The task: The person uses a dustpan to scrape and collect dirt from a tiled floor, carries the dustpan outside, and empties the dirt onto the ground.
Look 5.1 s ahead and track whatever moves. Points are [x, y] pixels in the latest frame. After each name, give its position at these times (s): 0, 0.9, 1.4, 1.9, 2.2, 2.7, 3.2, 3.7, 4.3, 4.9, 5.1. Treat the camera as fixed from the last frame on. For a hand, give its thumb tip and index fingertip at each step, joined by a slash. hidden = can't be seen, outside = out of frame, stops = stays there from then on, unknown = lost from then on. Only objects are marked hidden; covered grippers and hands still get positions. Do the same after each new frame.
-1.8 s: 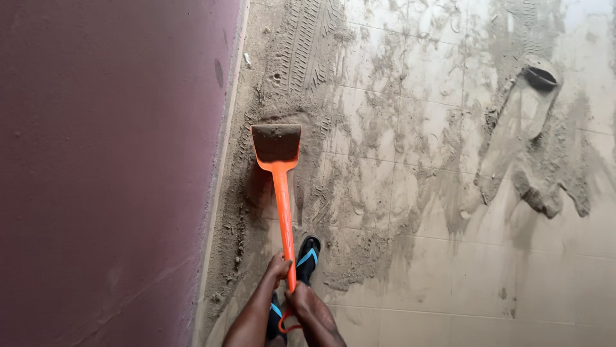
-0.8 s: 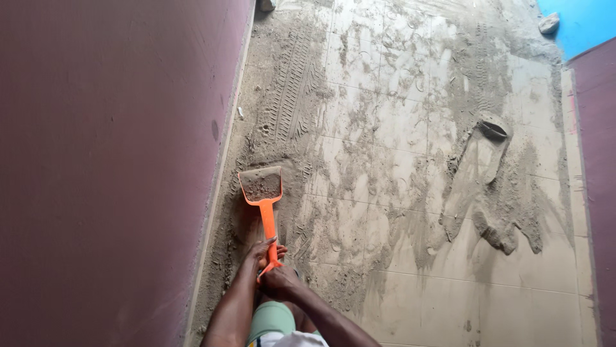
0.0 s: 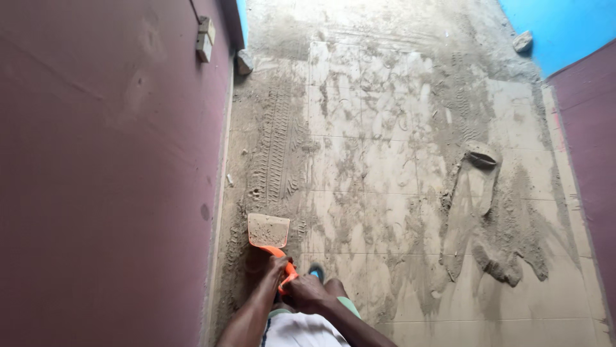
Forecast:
orange long-handled dustpan: [270, 241] [371, 70] [396, 6] outside outside outside outside outside outside outside outside
left hand: [294, 253]/[296, 258] [380, 94]/[378, 99] [403, 38]/[399, 41] outside outside outside outside outside outside outside outside
right hand: [286, 299]/[290, 298] [390, 100]/[394, 95] [416, 19]/[417, 13] outside outside outside outside outside outside outside outside

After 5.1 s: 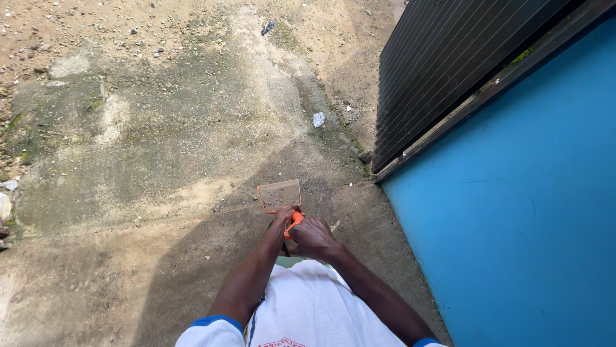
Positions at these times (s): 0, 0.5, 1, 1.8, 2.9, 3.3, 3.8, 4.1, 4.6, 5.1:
orange long-handled dustpan: [282, 200] [279, 119] [284, 60] outside outside outside outside outside outside outside
left hand: [304, 207]/[303, 209] [297, 132]/[300, 135] [298, 79]/[300, 80] [306, 7]/[309, 11] outside outside outside outside outside outside
right hand: [292, 251]/[299, 245] [291, 144]/[296, 139] [296, 68]/[300, 65] outside outside outside outside outside outside outside

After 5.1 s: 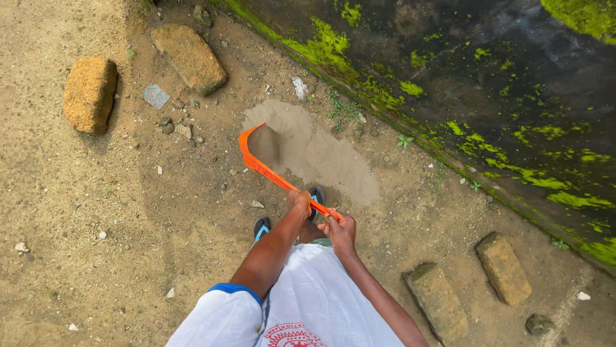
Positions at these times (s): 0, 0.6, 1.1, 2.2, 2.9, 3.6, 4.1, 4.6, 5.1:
orange long-handled dustpan: [262, 160] [258, 128] [230, 120] [234, 163] [234, 238] outside outside outside outside
left hand: [307, 192]/[298, 189] [311, 163]/[298, 161] [307, 158]/[283, 154] [302, 155]/[301, 158] [281, 218]/[251, 212] [237, 314]/[226, 322] outside outside outside
right hand: [327, 215]/[322, 215] [346, 177]/[343, 185] [342, 174]/[342, 185] [344, 167]/[357, 181] [290, 225]/[307, 218] outside/[240, 341] outside outside outside

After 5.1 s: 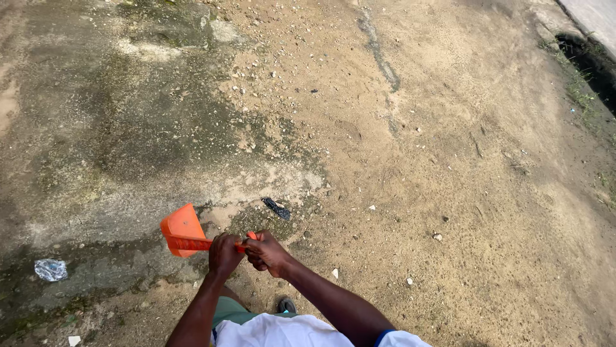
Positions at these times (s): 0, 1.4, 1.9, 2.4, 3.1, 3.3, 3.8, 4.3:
orange long-handled dustpan: [190, 237] outside outside outside outside outside outside outside
left hand: [240, 247]/[238, 241] [50, 104]/[46, 102] outside outside outside outside outside outside
right hand: [241, 241]/[252, 250] [5, 54]/[10, 59] outside outside outside outside outside outside

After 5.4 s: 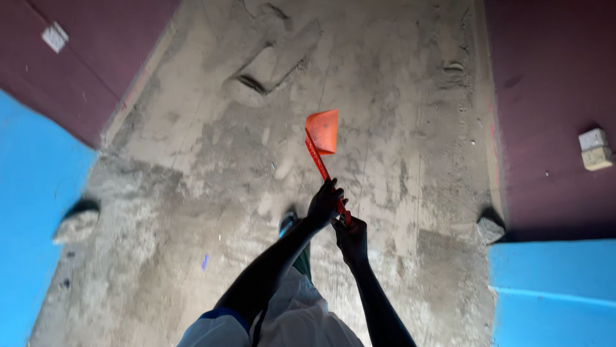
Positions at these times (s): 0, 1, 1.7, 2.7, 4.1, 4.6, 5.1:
orange long-handled dustpan: [321, 143] outside outside outside outside outside outside
left hand: [345, 203]/[338, 198] [375, 30]/[377, 24] outside outside outside outside outside
right hand: [333, 220]/[338, 229] outside/[388, 2] outside outside outside outside outside

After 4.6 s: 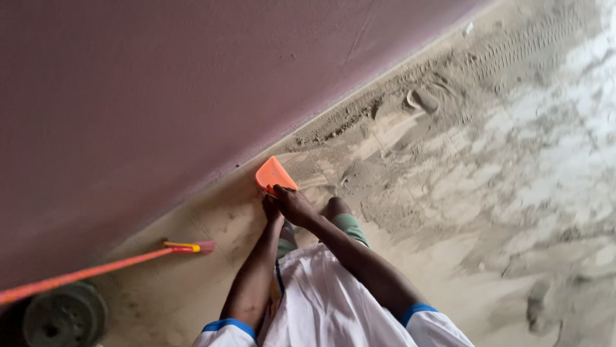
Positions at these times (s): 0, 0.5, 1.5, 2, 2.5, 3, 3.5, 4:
orange long-handled dustpan: [274, 179] [286, 151] [335, 115] [380, 91] [386, 85] [423, 68] [504, 36] [511, 25]
left hand: [280, 186]/[275, 186] [285, 164]/[275, 161] [333, 129]/[328, 131] [374, 110]/[366, 111] [370, 107]/[363, 109] [407, 88]/[398, 89] [484, 58]/[475, 56] [487, 51]/[477, 50]
right hand: [272, 198]/[275, 192] [268, 166]/[272, 158] [326, 125]/[329, 120] [376, 89]/[375, 90] [373, 90]/[375, 88] [424, 67]/[425, 66] [515, 23]/[508, 26] [512, 15]/[508, 12]

